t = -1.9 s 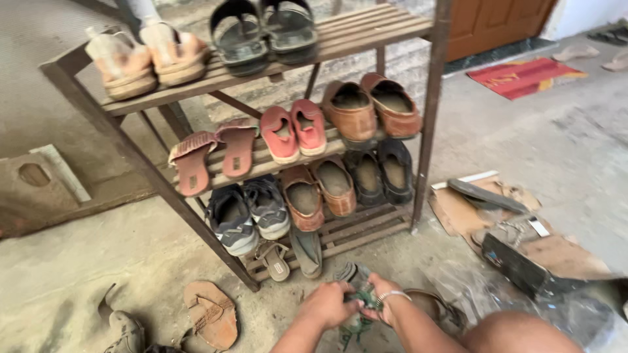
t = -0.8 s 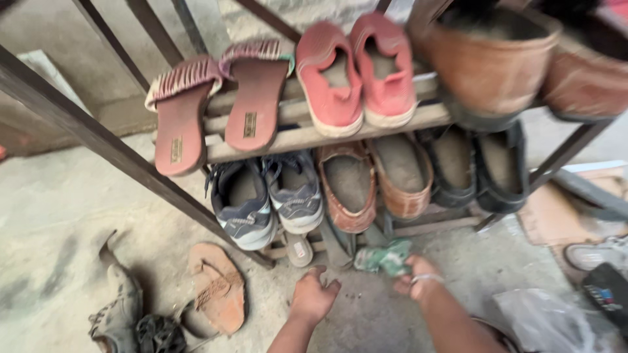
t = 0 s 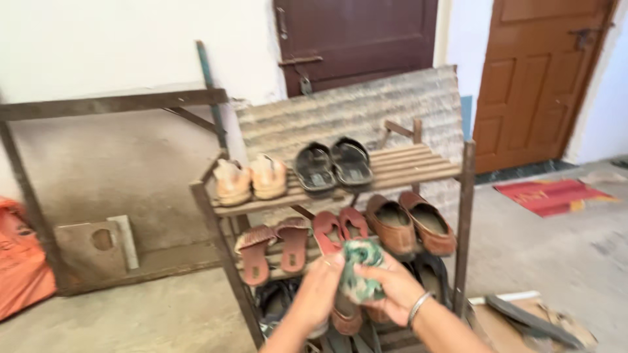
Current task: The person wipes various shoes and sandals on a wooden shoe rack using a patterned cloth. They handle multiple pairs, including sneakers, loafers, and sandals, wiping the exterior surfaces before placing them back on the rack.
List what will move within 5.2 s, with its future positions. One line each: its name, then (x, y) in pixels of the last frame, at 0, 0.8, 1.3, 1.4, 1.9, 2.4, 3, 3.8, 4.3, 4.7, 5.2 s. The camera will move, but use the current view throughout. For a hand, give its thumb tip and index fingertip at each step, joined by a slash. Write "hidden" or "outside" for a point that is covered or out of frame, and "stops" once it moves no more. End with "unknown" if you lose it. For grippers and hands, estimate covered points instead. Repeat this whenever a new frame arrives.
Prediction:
green patterned cloth: (361, 271) (396, 155) (365, 146) (366, 144) (403, 144) (408, 132) (386, 148) (369, 175) (389, 168) (413, 166) (410, 162)
pair of black leather sandals: (334, 167) (334, 167) (334, 167) (334, 167) (334, 167) (334, 167) (334, 167) (334, 167) (334, 167) (341, 166) (338, 148)
left hand: (338, 261)/(344, 256) (289, 190)/(279, 176) (324, 168)/(311, 152) (323, 160)/(310, 144) (324, 152)/(309, 140) (315, 153)/(299, 146) (274, 180)/(270, 177) (332, 188)/(320, 205) (339, 183)/(344, 198) (330, 174)/(335, 189) (321, 163)/(331, 168)
right hand: (358, 266)/(354, 250) (393, 160)/(401, 151) (363, 147)/(362, 139) (367, 143)/(366, 138) (400, 141)/(402, 143) (406, 127)/(409, 131) (384, 143)/(390, 148) (370, 170)/(371, 175) (389, 160)/(394, 170) (418, 156)/(420, 166) (413, 150)/(417, 159)

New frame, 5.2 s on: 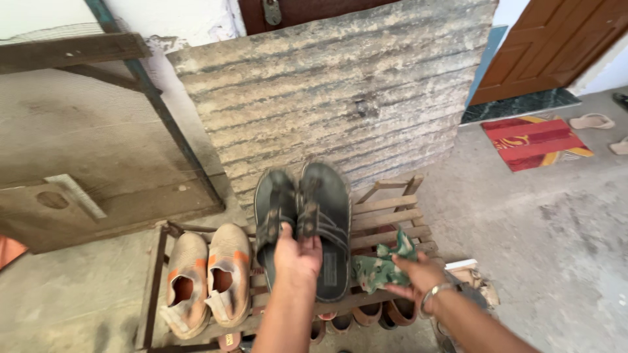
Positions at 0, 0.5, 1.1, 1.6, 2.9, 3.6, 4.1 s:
green patterned cloth: (385, 267) (366, 242) (358, 238) (408, 250) (298, 269) (295, 272) (298, 276)
pair of black leather sandals: (302, 227) (231, 242) (268, 260) (332, 253) (367, 257) stops
left hand: (283, 225)/(296, 224) (203, 240)/(214, 234) (230, 258)/(250, 249) (306, 249)/(317, 242) (229, 309)/(215, 286) (251, 314)/(232, 293) (238, 309)/(235, 289)
right hand: (392, 256)/(395, 254) (364, 247)/(362, 242) (383, 252)/(375, 246) (418, 243)/(415, 241) (319, 247)/(311, 233) (291, 267)/(308, 247) (293, 275)/(306, 263)

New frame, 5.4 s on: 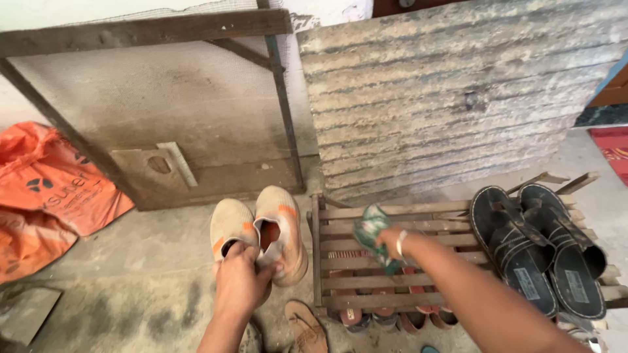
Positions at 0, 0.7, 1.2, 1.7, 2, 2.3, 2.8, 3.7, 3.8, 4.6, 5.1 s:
green patterned cloth: (375, 235) (365, 215) (430, 248) (459, 260) (450, 266) (456, 277) (524, 321) (446, 328) (443, 323) (438, 340) outside
pair of beige and orange sneakers: (258, 235) (288, 235) (359, 235) (365, 265) stops
left hand: (277, 272)/(259, 258) (302, 280)/(292, 267) (368, 283)/(360, 268) (376, 308)/(368, 293) (379, 309)/(367, 282) (381, 317)/(363, 270) outside/(372, 310) (378, 332)/(377, 299) (380, 330)/(377, 299) (383, 336)/(378, 304) outside/(372, 341)
right hand: (391, 237)/(381, 224) (383, 207)/(374, 192) (440, 249)/(442, 236) (462, 271)/(467, 255) (455, 282)/(461, 263) (462, 293)/(464, 274) (547, 346)/(544, 322) (459, 339)/(459, 326) (457, 334)/(458, 322) (452, 349)/(455, 337) outside/(490, 347)

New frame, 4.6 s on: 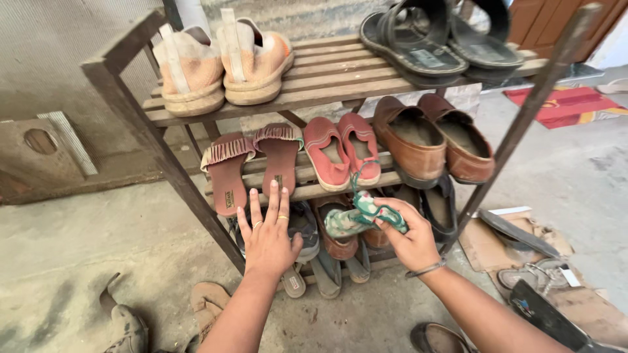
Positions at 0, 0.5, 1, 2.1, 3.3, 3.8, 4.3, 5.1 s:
green patterned cloth: (361, 215) (392, 228) (417, 228) (343, 210) (348, 200) (343, 208) (304, 221) (295, 157)
pair of pink striped-strap slides: (252, 167) (252, 167) (252, 167) (251, 163) (244, 172) (264, 242) (257, 245) (260, 237)
left hand: (298, 238)/(283, 187) (297, 273)/(270, 220) (286, 276)/(259, 228) (286, 175)/(266, 158) (267, 193)/(236, 173) (297, 267)/(264, 238) (304, 277)/(275, 246) (310, 276)/(283, 245)
right hand: (380, 221)/(380, 203) (417, 226)/(423, 206) (434, 228)/(438, 218) (363, 210)/(358, 201) (365, 201)/(360, 189) (351, 201)/(353, 190) (319, 236)/(304, 216) (281, 178)/(281, 169)

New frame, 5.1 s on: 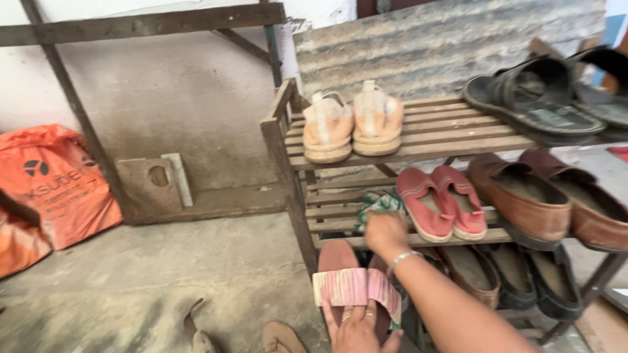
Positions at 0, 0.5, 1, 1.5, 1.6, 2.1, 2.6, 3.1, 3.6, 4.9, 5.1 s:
green patterned cloth: (379, 208) (380, 214) (370, 223) (338, 213) (369, 202) (375, 209) (403, 200) (385, 255) (344, 267) (386, 292) (414, 285)
pair of pink striped-strap slides: (357, 288) (354, 282) (357, 281) (356, 279) (356, 278) (360, 274) (366, 273) (349, 229) (359, 221) (358, 211) (357, 218)
left hand: (399, 339)/(367, 299) (396, 333)/(364, 293) (396, 331)/(367, 294) (397, 325)/(366, 293) (396, 325)/(366, 291) (390, 319)/(362, 289) (370, 315)/(345, 277) (362, 229)/(339, 216) (337, 236)/(334, 227) (341, 262)/(349, 223) (368, 260)/(369, 226)
right hand: (365, 228)/(364, 219) (374, 227)/(379, 214) (379, 227)/(376, 217) (355, 222)/(348, 213) (374, 209)/(369, 203) (383, 214)/(375, 206) (409, 201)/(408, 189) (387, 264)/(382, 241) (332, 281)/(350, 262) (373, 272)/(370, 230) (420, 244)/(423, 231)

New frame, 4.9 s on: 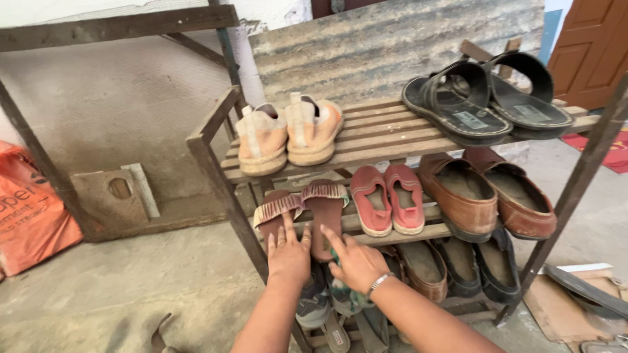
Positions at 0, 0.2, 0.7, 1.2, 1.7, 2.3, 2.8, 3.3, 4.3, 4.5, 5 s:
green patterned cloth: (345, 287) (371, 279) (443, 237) (446, 247) (447, 244) (425, 247) (370, 213) (388, 202) (370, 198) (360, 199) (381, 187)
pair of pink striped-strap slides: (302, 216) (301, 222) (311, 230) stops
pair of red slip-on shoes: (387, 199) (387, 199) (386, 194) (387, 200) (382, 202) (293, 214) stops
left hand: (302, 262)/(309, 223) (327, 258)/(328, 224) (386, 235)/(396, 205) (384, 229)/(384, 214) (367, 234)/(372, 218) (310, 245)/(311, 227) (330, 221)/(308, 233) stops
right hand: (332, 270)/(328, 229) (375, 239)/(379, 226) (452, 240)/(466, 220) (467, 241)/(469, 223) (463, 242)/(467, 224) (440, 246)/(445, 230) (371, 222)/(376, 200) (392, 223)/(380, 214) (372, 209)/(370, 207) (372, 210)/(367, 203) (383, 192)/(383, 187)

